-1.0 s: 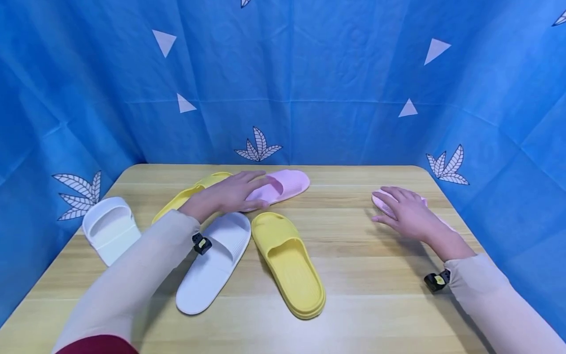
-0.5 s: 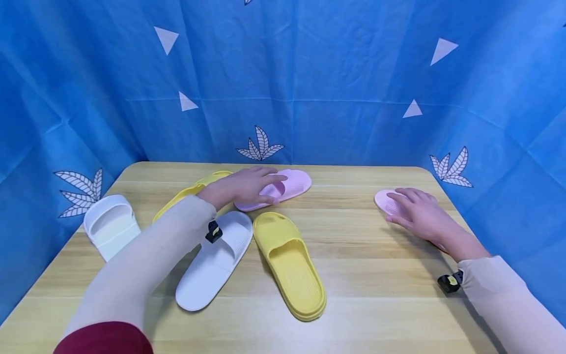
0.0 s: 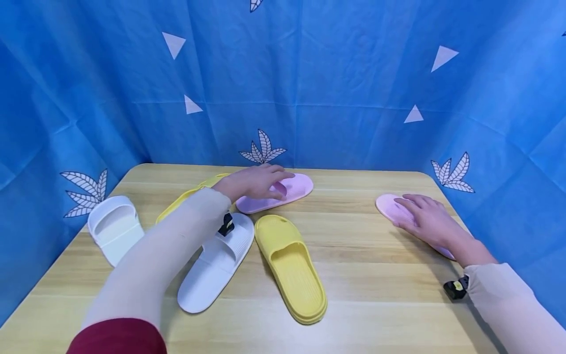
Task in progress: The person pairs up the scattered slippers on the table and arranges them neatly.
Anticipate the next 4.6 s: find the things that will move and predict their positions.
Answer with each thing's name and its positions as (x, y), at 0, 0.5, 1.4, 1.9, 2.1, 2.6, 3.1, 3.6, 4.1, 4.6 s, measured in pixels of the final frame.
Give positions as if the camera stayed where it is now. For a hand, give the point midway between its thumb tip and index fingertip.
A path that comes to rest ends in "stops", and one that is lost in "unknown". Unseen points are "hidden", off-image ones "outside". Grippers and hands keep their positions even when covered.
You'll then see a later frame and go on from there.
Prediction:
pink slipper: (276, 193) (277, 192) (278, 193) (277, 193) (280, 193) (284, 196) (289, 194) (292, 193) (303, 193) (312, 195)
pink slipper: (418, 222) (418, 222) (420, 222) (420, 222) (420, 222) (415, 226) (406, 224) (397, 222) (391, 221) (384, 218)
left hand: (287, 188) (291, 190) (291, 190) (290, 191) (291, 193) (298, 196) (303, 192) (307, 188) (319, 186) (328, 186)
right hand: (393, 212) (396, 214) (399, 216) (401, 218) (401, 218) (398, 218) (388, 216) (380, 212) (373, 208) (367, 205)

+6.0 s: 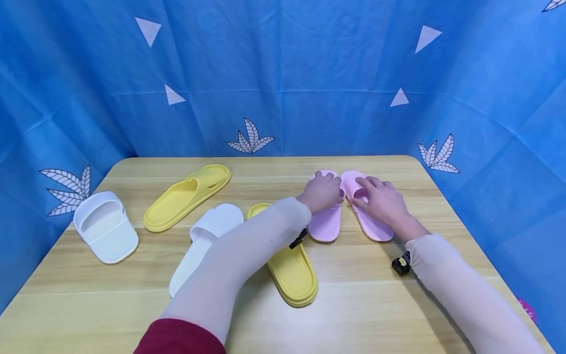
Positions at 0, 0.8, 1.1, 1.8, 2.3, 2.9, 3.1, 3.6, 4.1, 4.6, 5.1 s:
pink slipper: (325, 203) (339, 211) (342, 213) (349, 215) stops
pink slipper: (366, 204) (374, 209) (379, 212) stops
left hand: (338, 192) (347, 201) (352, 204) (356, 204) (349, 200) (333, 196) (327, 197) (303, 200) (277, 194) (252, 192) (229, 186)
right hand: (353, 189) (363, 196) (368, 198) (371, 198) (367, 195) (352, 195) (344, 197) (326, 203) (309, 212) (294, 217) (277, 224)

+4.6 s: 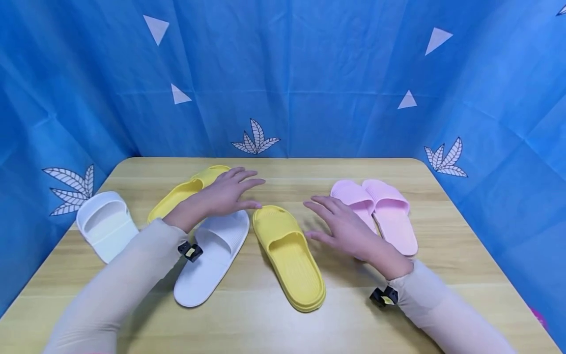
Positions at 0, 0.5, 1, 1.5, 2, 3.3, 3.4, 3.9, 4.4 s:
left hand: (259, 194) (235, 188) (220, 185) (210, 185) (208, 185) (204, 191) unknown
right hand: (302, 220) (285, 227) unknown

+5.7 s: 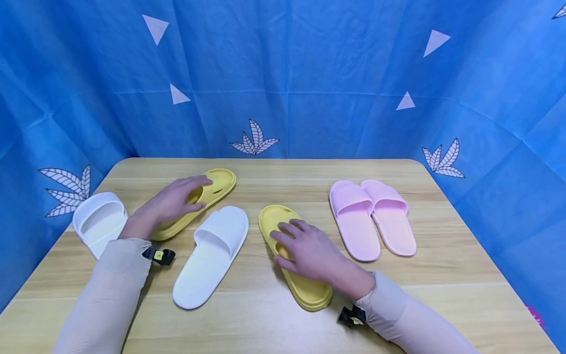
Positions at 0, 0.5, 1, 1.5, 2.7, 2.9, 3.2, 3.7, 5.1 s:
yellow slipper: (191, 203) (200, 201) (209, 199) (225, 191) (256, 200) (260, 202) (266, 204) (269, 209) (285, 223)
yellow slipper: (295, 256) (296, 251) (300, 245) (306, 237) (313, 227) (314, 224) (316, 223) (318, 223) (323, 223)
left hand: (204, 194) (213, 192) (225, 191) (241, 187) (272, 189) (276, 190) (280, 190) (282, 195) (298, 209)
right hand: (268, 247) (270, 241) (275, 233) (283, 226) (292, 212) (294, 210) (295, 208) (298, 208) (302, 209)

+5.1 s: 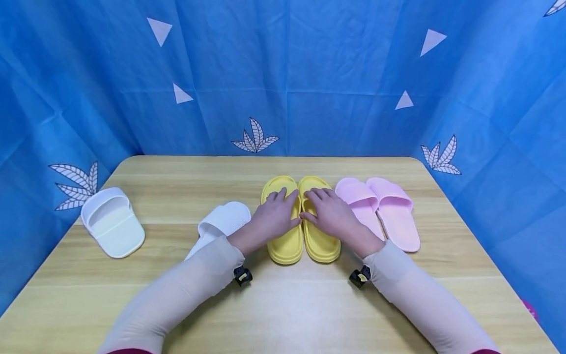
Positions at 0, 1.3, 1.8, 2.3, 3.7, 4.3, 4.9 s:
left hand: (296, 204) (289, 205) (280, 201) (256, 197) (170, 194) (142, 196) (125, 200)
right hand: (300, 204) (300, 203) (295, 201) (278, 205) (233, 220) (218, 229) (207, 236)

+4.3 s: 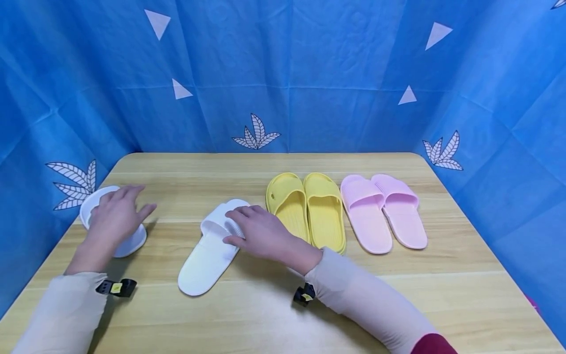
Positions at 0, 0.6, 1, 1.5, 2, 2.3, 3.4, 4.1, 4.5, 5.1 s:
white slipper: (112, 220) (113, 221) (113, 223) (112, 225) (112, 226) (112, 227) (114, 225) (116, 226) (118, 226) (123, 227)
left hand: (143, 195) (126, 199) (120, 204) (117, 205) (116, 201) (120, 200) (124, 202) (131, 204) (134, 204) (139, 205)
right hand: (222, 227) (211, 234) (213, 230) (217, 226) (214, 229) (197, 237) (195, 238) (198, 236) stops

